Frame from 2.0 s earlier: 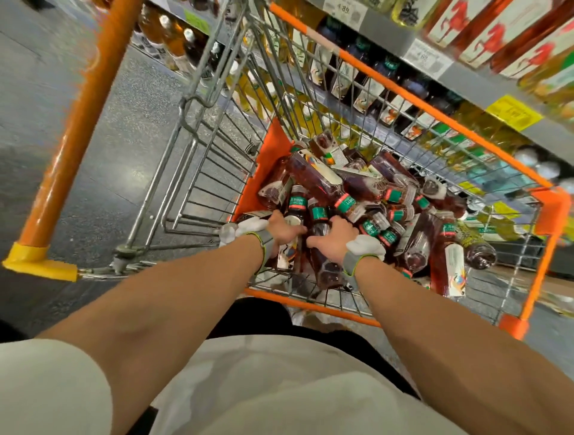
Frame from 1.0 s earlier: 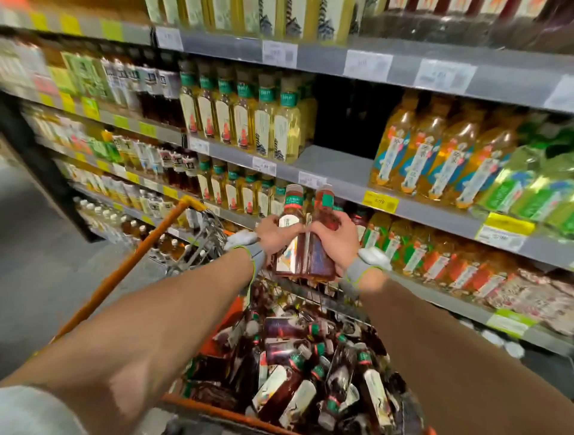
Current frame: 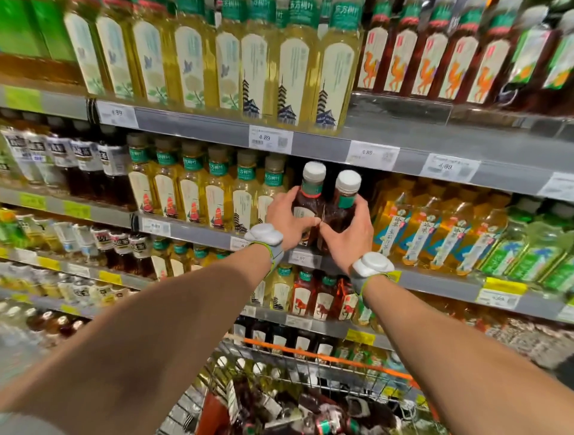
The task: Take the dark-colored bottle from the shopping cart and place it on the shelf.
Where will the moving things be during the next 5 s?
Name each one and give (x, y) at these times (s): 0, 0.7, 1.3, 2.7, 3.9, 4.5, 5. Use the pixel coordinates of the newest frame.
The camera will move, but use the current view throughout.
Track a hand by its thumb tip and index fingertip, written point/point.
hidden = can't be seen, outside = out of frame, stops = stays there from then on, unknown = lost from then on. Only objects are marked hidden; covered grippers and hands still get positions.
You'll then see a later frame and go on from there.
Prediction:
dark tea bottle with green neck band: (307, 206) (314, 202) (312, 206) (333, 207) (335, 212) (333, 217) (333, 217)
dark tea bottle with green neck band: (338, 213) (336, 210) (339, 211) (355, 216) (362, 217) (362, 222) (362, 222)
left hand: (321, 219)/(300, 188) (307, 210)/(316, 183) (304, 212)/(323, 190) (327, 221)/(344, 194) (316, 219)/(319, 202) (321, 269)/(323, 264) (371, 388)/(371, 388)
right hand: (321, 220)/(349, 194) (322, 215)/(344, 194) (323, 213)/(350, 200) (359, 196)/(374, 200) (371, 198)/(373, 206) (355, 267)/(352, 279) (389, 380)/(398, 402)

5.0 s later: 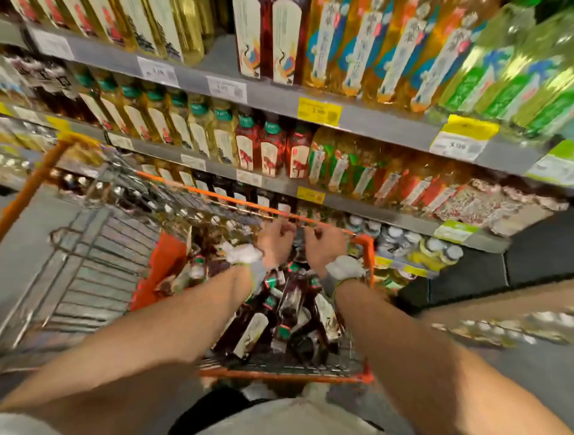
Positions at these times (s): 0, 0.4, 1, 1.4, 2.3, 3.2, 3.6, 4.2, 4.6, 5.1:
dark tea bottle with green neck band: hidden hidden (324, 303) (327, 309) (300, 308) (180, 228) (125, 121) outside outside outside
dark tea bottle with green neck band: hidden hidden (293, 298) (293, 297) (268, 288) (172, 202) (145, 128) (128, 37) (126, 9) (130, 11)
left hand: (290, 232)/(293, 233) (294, 281)/(289, 284) (287, 309)/(267, 313) (296, 312)/(271, 318) (256, 310)/(238, 274) (176, 228)/(158, 223) (148, 149)/(146, 154) (131, 49)/(148, 87) (128, 18)/(152, 52) (130, 19)/(152, 51)
right hand: (309, 226)/(311, 244) (317, 277)/(319, 288) (319, 300)/(327, 288) (313, 297)/(324, 288) (289, 287)/(308, 273) (201, 187)/(221, 177) (160, 95)/(188, 91) outside outside outside

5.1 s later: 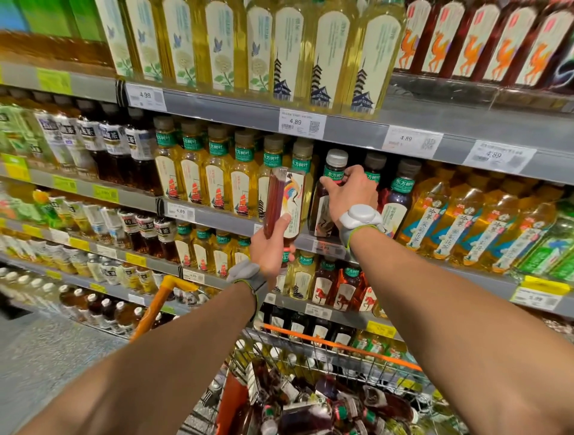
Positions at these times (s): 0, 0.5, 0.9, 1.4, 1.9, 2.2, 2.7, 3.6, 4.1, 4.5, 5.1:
dark tea bottle with green neck band: (372, 175) (372, 175) (372, 175) (372, 175) (372, 175) (372, 175) (372, 175) (372, 175) (372, 175) (368, 200) (361, 202)
dark tea bottle with green neck band: (327, 196) (328, 196) (343, 185) (343, 185) (343, 185) (343, 185) (343, 185) (343, 185) (346, 190) (344, 190) (343, 194)
dark tea bottle with green neck band: (283, 208) (293, 211) (312, 219) (324, 213) (355, 218) (387, 218) (390, 207) (385, 204) (388, 199) stops
left hand: (288, 216)/(289, 230) (294, 223)/(295, 232) (274, 210)/(292, 220) (315, 185)/(305, 182) (396, 196)/(390, 184) (356, 206)/(373, 186) (356, 218)/(375, 191) (356, 217)/(375, 190) (344, 199)/(344, 180) (339, 195)/(329, 186) (336, 190)/(327, 177)
right hand: (324, 176)/(346, 175) (327, 178)/(332, 185) (339, 184)/(350, 200) (362, 225)/(348, 243) (355, 233)/(388, 205) (387, 224)/(426, 212) (387, 215)/(426, 204) (396, 196)/(410, 199) (383, 198)/(386, 200) (366, 177)/(373, 195) (366, 182)/(379, 198)

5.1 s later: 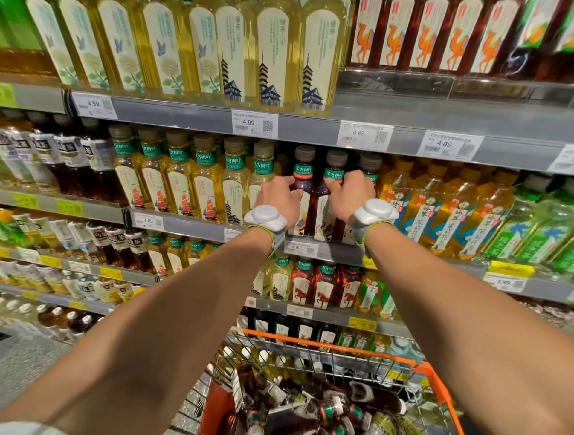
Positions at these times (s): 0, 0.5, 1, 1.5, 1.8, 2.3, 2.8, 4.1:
dark tea bottle with green neck band: (301, 193) (299, 191) (300, 172) stops
dark tea bottle with green neck band: hidden hidden hidden hidden hidden outside outside (371, 410)
dark tea bottle with green neck band: hidden hidden hidden hidden hidden hidden outside (323, 407)
left hand: (300, 189)/(291, 176) (294, 193)/(293, 183) (287, 295)/(288, 307) (306, 398)/(305, 405) outside outside outside (356, 367)/(330, 360)
right hand: (330, 178)/(344, 194) (331, 196)/(339, 191) (308, 301)/(311, 312) (329, 406)/(328, 418) outside outside outside (358, 404)/(371, 393)

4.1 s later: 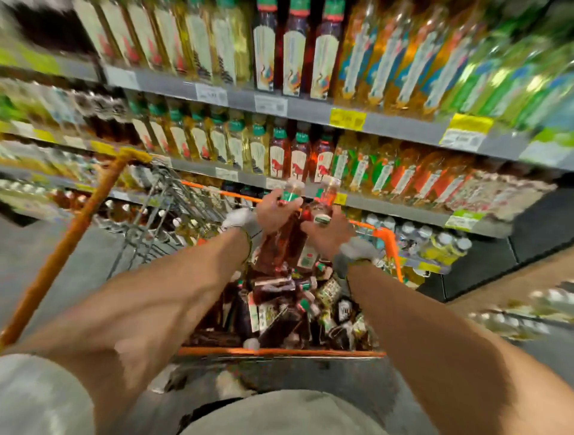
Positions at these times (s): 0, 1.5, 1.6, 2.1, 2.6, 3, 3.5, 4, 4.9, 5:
dark tea bottle with green neck band: (314, 229) (254, 48) (253, 44) (249, 44) (251, 46) (273, 20) (283, 23) (285, 28) outside outside
dark tea bottle with green neck band: (278, 231) (246, 96) (244, 98) (236, 100) (249, 105) (250, 98) (248, 98) (254, 102) (267, 68) (269, 62)
left hand: (306, 198)/(290, 202) (245, 10)/(241, 16) (248, 15)/(242, 21) (239, 12)/(233, 23) (244, 19)/(239, 34) (235, 15)/(232, 31) (230, 9)/(228, 14) (232, 20)/(233, 27) outside outside
right hand: (304, 224)/(318, 220) (245, 28)/(273, 28) (243, 23)/(261, 29) (240, 28)/(251, 26) (251, 8)/(261, 16) (274, 2)/outside (282, 16)/(305, 8) (283, 13)/(307, 21) (230, 36)/(248, 3) (230, 28)/outside

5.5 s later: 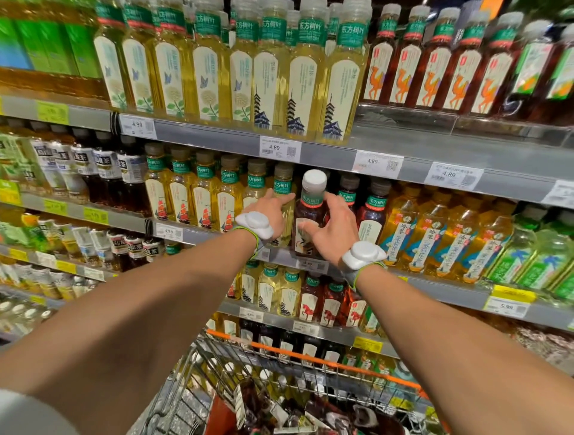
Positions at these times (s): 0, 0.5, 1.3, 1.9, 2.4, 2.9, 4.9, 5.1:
left hand: (274, 219)/(292, 191) (269, 223)/(293, 193) (270, 228)/(292, 194) (269, 229)/(292, 194) (281, 254)/(281, 234) (286, 403)/(285, 398) outside outside
right hand: (301, 220)/(318, 193) (301, 224)/(319, 202) (307, 204)/(314, 189) (310, 223)/(304, 213) (318, 245)/(319, 248) (308, 389)/(311, 403) outside outside

